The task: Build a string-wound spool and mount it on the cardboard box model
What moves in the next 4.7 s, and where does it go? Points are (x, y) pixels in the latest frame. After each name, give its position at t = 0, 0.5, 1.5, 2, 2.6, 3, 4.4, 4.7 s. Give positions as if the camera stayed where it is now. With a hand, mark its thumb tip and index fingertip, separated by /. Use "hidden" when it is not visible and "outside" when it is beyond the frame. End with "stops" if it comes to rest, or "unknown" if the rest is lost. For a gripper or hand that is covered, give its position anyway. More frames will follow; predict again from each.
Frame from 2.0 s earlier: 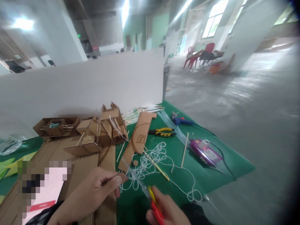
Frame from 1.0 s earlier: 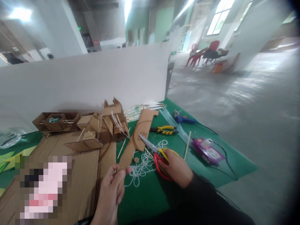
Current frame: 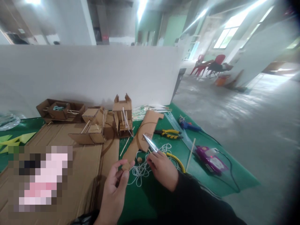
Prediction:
small cardboard disc: (126, 167) (129, 171) (132, 171) (134, 171) (134, 172) (146, 178) hidden hidden
left hand: (129, 168)/(127, 162) (134, 171)/(127, 167) (134, 171)/(132, 170) (136, 171)/(134, 168) (135, 173)/(136, 171) (149, 177)/(146, 170) (143, 170)/(142, 174) (110, 131)/(110, 137)
right hand: (149, 159)/(148, 163) (155, 161)/(150, 162) (157, 159)/(152, 154) (158, 158)/(155, 161) (160, 159)/(155, 160) (160, 172)/(154, 173) (141, 189)/(143, 183) unknown

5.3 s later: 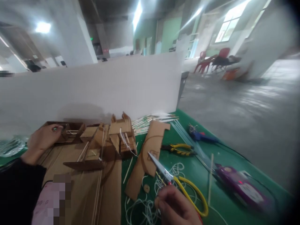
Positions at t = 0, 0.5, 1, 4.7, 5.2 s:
small cardboard disc: hidden outside (173, 218) outside outside
left hand: (67, 128)/(65, 130) outside (172, 215)/(170, 218) outside outside

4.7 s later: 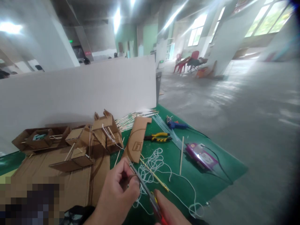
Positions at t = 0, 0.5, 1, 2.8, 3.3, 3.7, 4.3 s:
scissors with red and yellow handles: hidden hidden (159, 187) (160, 155) (160, 155) (160, 155) (162, 155)
small cardboard disc: (133, 176) (132, 174) (140, 172) hidden hidden hidden (133, 183)
left hand: (137, 178)/(130, 183) (135, 177)/(129, 181) (141, 170)/(135, 176) unknown

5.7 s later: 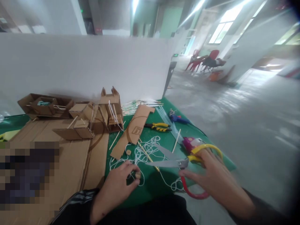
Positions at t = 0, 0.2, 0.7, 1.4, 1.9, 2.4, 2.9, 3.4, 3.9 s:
scissors with red and yellow handles: (183, 164) (181, 169) (161, 162) (158, 161) (149, 162) stops
right hand: (179, 165)/(191, 156) (178, 169)/(188, 162) (162, 166)/(166, 153) (159, 166)/(163, 152) (149, 151)/(150, 149) (147, 154)/(146, 151) (148, 155)/(147, 151) unknown

